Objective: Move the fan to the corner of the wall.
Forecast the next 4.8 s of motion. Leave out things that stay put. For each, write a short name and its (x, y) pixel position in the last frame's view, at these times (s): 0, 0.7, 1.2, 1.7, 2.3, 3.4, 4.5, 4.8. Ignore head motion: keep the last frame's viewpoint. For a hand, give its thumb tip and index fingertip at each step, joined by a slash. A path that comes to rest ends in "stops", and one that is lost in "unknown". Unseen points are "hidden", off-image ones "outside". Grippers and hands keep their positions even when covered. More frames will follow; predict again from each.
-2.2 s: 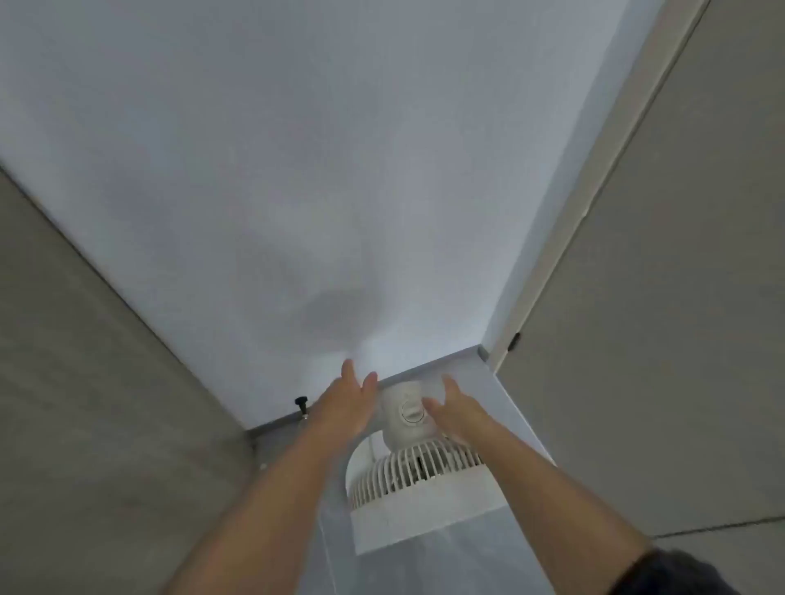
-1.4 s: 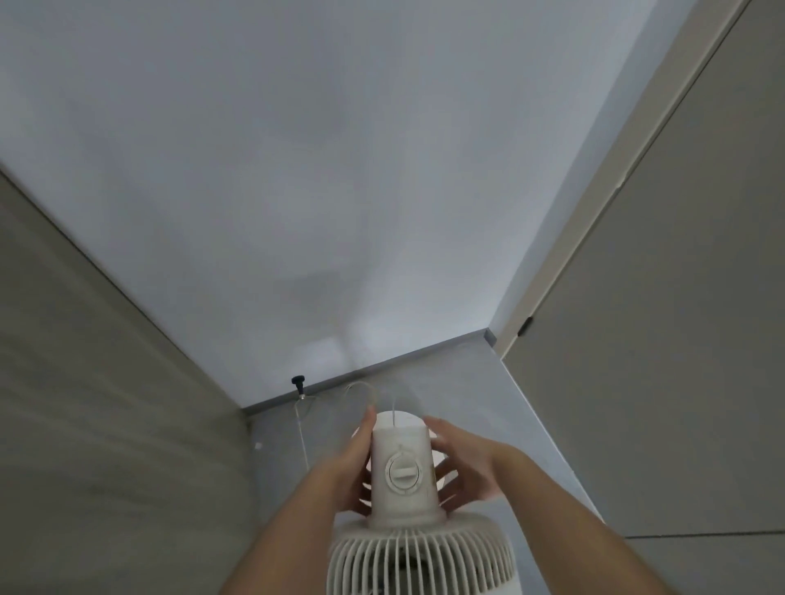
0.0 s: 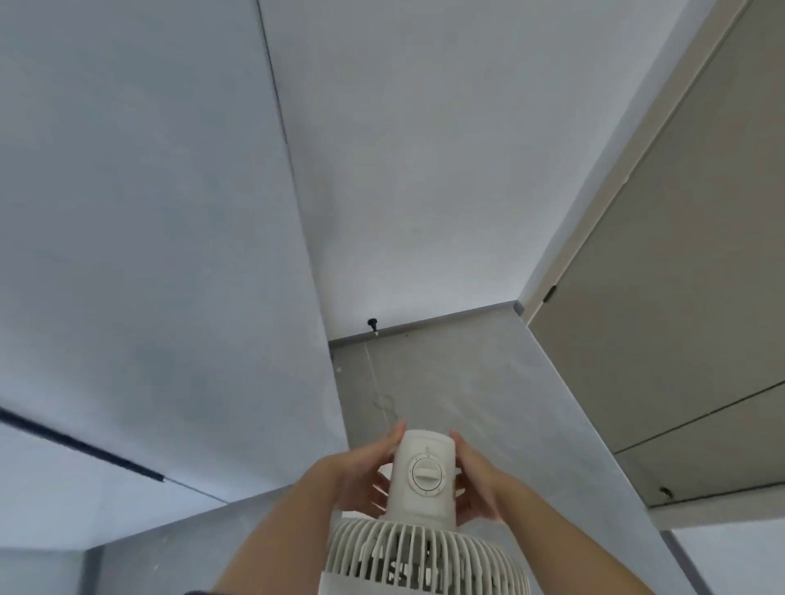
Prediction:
white pedestal fan: (421, 528) outside outside outside outside outside outside outside
left hand: (407, 420)/(419, 462) outside outside outside unknown
right hand: (450, 430)/(426, 474) outside outside outside unknown

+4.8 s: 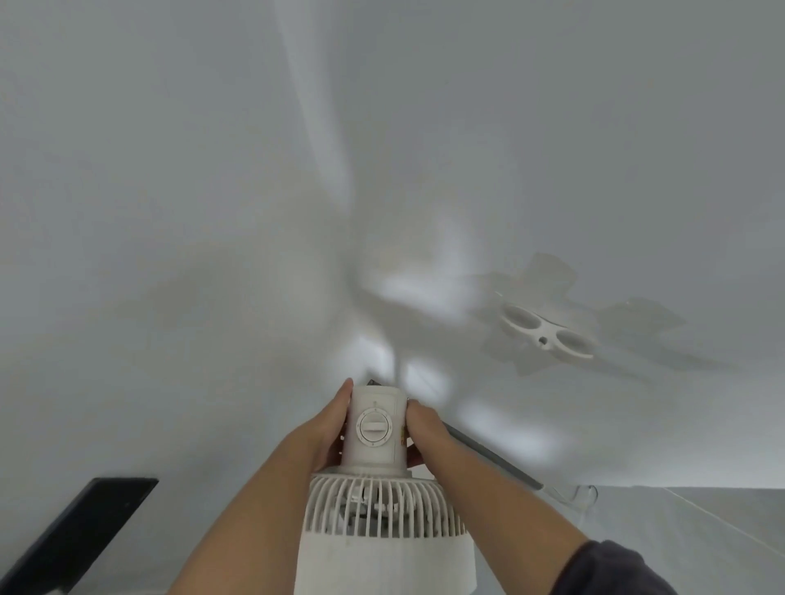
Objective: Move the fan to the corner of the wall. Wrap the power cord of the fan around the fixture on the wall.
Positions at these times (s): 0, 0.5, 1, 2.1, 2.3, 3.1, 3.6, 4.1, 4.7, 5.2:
white pedestal fan: (377, 491) (364, 488) (334, 528) (356, 447) stops
white power cord: (570, 501) (570, 501) (570, 501) (472, 460) (467, 457) (470, 420) (484, 358) (486, 287) (475, 232) (501, 205)
left hand: (350, 375)/(374, 417) (344, 361)/(357, 405) (403, 414)/(382, 383) (478, 481)/(475, 462) (463, 473)/(458, 451) (481, 454)/(482, 453) (478, 441)/(479, 437) (482, 404)/(479, 414) (482, 335)/(479, 345) (472, 310)/(465, 320)
right hand: (402, 416)/(389, 426) (392, 404)/(375, 424) (425, 438)/(414, 440) (514, 495)/(503, 479) (510, 494)/(501, 477) (517, 462)/(518, 473) (543, 453)/(536, 460) (573, 422)/(563, 433) (555, 373)/(554, 390) (598, 353)/(599, 367)

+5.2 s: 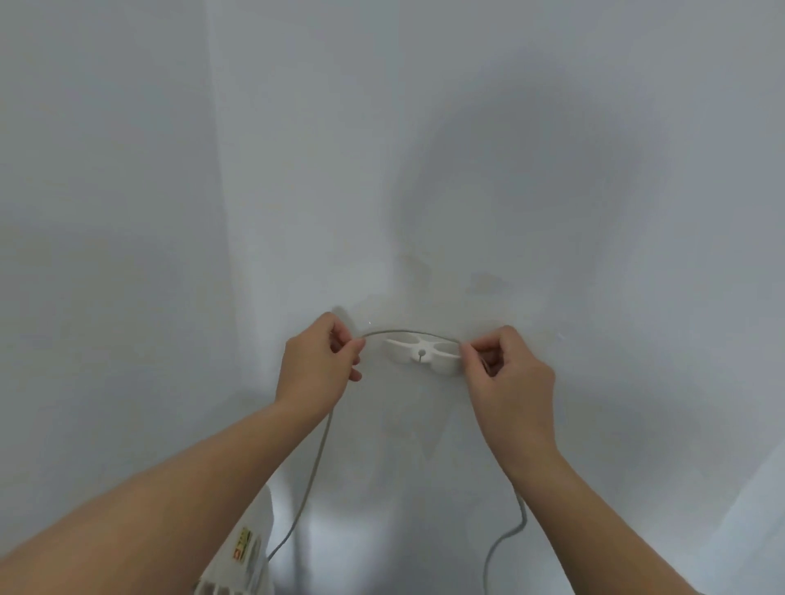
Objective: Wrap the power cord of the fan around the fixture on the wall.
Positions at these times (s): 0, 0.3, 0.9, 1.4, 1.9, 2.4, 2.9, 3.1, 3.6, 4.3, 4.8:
white power cord: (407, 331) (415, 342) (402, 416) (402, 436) (408, 431) (400, 420) (426, 390) (426, 395) (413, 392) (405, 375) (393, 368)
left hand: (356, 336)/(349, 345) (366, 354)/(357, 363) (379, 406)/(380, 406) (389, 442)/(411, 422) (393, 447)/(404, 422) (388, 421)/(388, 436) (377, 337)/(350, 354) (377, 320)/(359, 338) (417, 294)/(425, 315) (423, 300)/(419, 335) (355, 363)/(324, 383)
right hand: (468, 346)/(472, 357) (477, 375)/(472, 387) (425, 406)/(427, 425) (417, 408)/(413, 412) (413, 406)/(410, 415) (409, 402)/(409, 414) (431, 410)/(428, 404) (452, 378)/(433, 394) (479, 377)/(474, 389) (434, 321)/(433, 330) (487, 364)/(477, 363)

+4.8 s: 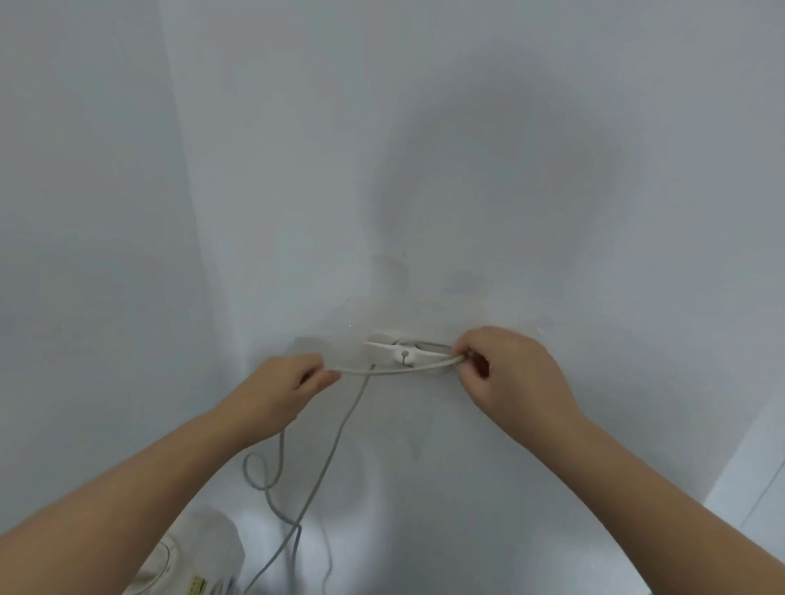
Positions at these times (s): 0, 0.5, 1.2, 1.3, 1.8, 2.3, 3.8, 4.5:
white power cord: (374, 372) (363, 388) (362, 379) (362, 382) (365, 375) stops
left hand: (335, 369)/(304, 391) (338, 364)/(306, 379) (292, 341)/(256, 369) (291, 349)/(273, 377) (282, 321)/(290, 341) (332, 352)/(321, 369) (344, 336)/(343, 333) (326, 328)/(325, 364)
right hand: (467, 363)/(458, 362) (439, 422)/(437, 420) (412, 411)/(386, 373) (417, 417)/(394, 397) (411, 370)/(397, 341) (389, 372)/(397, 352) (384, 344)/(392, 349) (404, 344)/(391, 342)

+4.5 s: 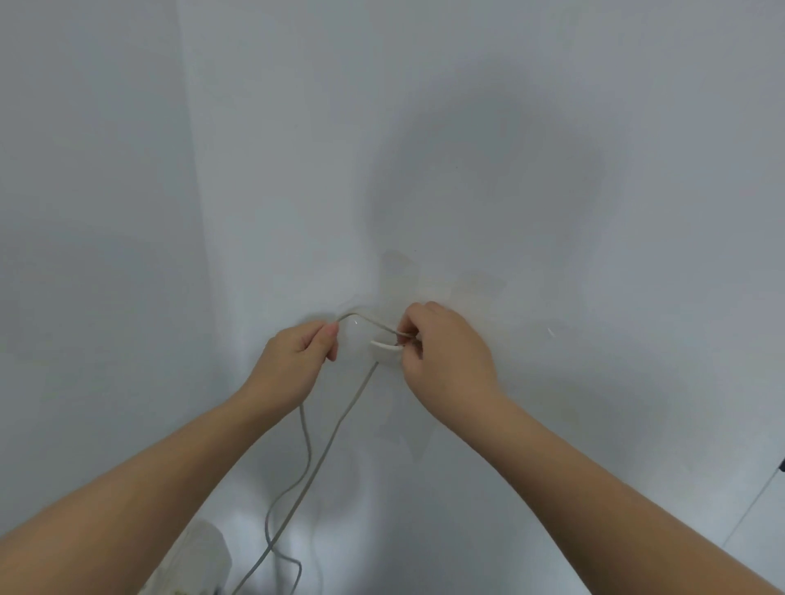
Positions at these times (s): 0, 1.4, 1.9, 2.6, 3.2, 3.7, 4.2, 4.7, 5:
white power cord: (370, 368) (378, 375) (373, 368) (373, 365) (361, 357) (367, 341) (373, 354) (385, 374) (386, 391)
left hand: (332, 323)/(330, 360) (365, 369)/(344, 383) (324, 333)/(305, 355) (280, 328)/(284, 349) (280, 307)/(284, 330) (295, 308)/(302, 337) (360, 349)/(335, 382) (375, 369)/(341, 391) (374, 386)/(343, 400)
right hand: (413, 343)/(400, 340) (466, 394)/(468, 395) (434, 463)/(413, 442) (422, 381)/(406, 372) (375, 343)/(357, 349) (380, 334)/(362, 315) (424, 334)/(439, 345) (459, 357)/(458, 363) (467, 371)/(469, 379)

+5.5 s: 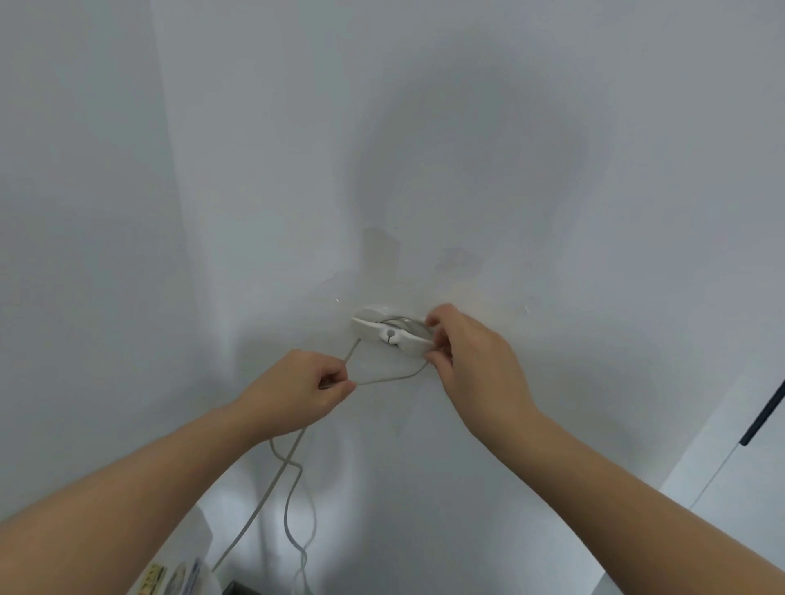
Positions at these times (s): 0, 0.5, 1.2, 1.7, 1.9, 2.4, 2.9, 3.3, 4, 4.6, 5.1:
white power cord: (368, 382) (349, 376) (355, 343) (349, 325) (349, 319) (342, 318) (355, 323) (378, 359) (390, 396) (340, 372) (349, 353)
left hand: (351, 379)/(332, 397) (329, 363)/(305, 375) (316, 329)/(312, 352) (329, 294)/(320, 324) (328, 294)/(295, 325) (332, 337)/(287, 360) (329, 332)/(297, 356) (372, 367)/(332, 378) (347, 381)/(310, 392) (283, 330)/(247, 366) (254, 318)/(261, 348)
right hand: (429, 348)/(430, 335) (409, 344)/(413, 328) (380, 339)/(368, 318) (376, 319)/(363, 316) (375, 320)/(353, 308) (356, 304)/(367, 315) (420, 308)/(398, 305) (419, 326)/(425, 331) (457, 365)/(449, 358) (405, 406)/(403, 406) (392, 340)/(380, 321)

